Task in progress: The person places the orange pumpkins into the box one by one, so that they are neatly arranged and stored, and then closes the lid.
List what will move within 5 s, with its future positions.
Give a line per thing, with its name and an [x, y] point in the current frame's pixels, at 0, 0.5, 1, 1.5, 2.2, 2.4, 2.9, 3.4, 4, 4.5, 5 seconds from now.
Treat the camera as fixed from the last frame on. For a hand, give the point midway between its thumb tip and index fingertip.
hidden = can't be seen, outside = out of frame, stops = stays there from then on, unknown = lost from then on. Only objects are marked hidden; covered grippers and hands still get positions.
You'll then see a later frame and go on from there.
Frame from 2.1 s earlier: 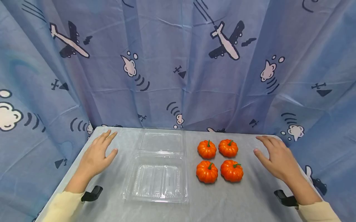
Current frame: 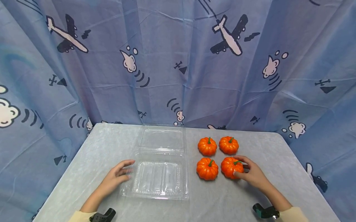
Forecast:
small orange pumpkin: [232, 168] [232, 168] [236, 164] [236, 157] [213, 151] [205, 151] [187, 155] [167, 161] [149, 174] [147, 176] [145, 180]
right hand: [238, 163] [238, 164] [242, 159] [242, 152] [219, 147] [212, 148] [193, 152] [173, 158] [155, 171] [152, 174] [150, 178]

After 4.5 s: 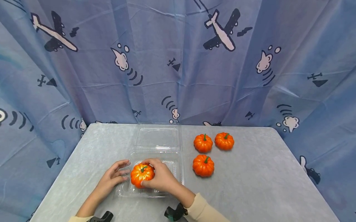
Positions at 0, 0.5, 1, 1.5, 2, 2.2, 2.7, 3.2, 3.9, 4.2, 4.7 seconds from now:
right hand: [148, 173] [145, 177] [144, 179] [145, 178] [156, 170] [162, 167] [179, 160] [198, 155] [206, 158] stops

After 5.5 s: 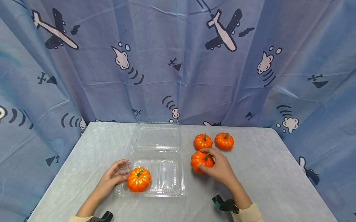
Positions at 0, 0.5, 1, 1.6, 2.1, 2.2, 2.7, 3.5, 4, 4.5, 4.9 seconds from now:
small orange pumpkin: [202, 162] [190, 164] [175, 171] [165, 179] stops
right hand: [206, 158] [194, 160] [178, 168] [167, 176] [166, 178] [166, 178] [167, 178] [175, 162] [183, 155] [198, 145] [212, 138]

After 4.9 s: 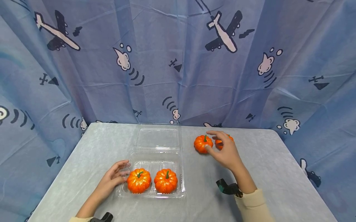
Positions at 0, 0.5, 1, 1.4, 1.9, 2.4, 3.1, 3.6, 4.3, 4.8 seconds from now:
right hand: [212, 139] [222, 133] [229, 128] [233, 128] [234, 133] [232, 137] [232, 137] [232, 137] [236, 137] [237, 135]

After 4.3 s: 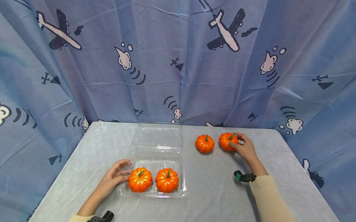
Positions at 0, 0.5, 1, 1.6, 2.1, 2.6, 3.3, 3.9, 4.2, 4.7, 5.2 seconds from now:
small orange pumpkin: [229, 142] [231, 139] [230, 135] [225, 133] [218, 132] [210, 132] [198, 134] [189, 137] [182, 140] [173, 144] [166, 147]
right hand: [237, 137] [239, 135] [239, 130] [233, 128] [226, 127] [218, 128] [205, 130] [195, 134] [189, 137] [178, 141] [171, 145]

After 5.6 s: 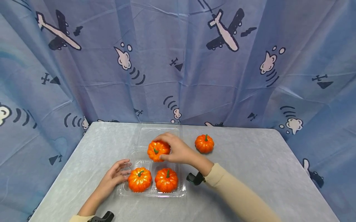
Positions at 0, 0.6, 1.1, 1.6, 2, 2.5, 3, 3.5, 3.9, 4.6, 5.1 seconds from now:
small orange pumpkin: [159, 150] [152, 156] [148, 158] stops
right hand: [163, 149] [156, 155] [153, 157] [151, 157] [151, 158] [149, 159] [151, 155] [151, 158] [151, 158] [155, 153] [165, 144]

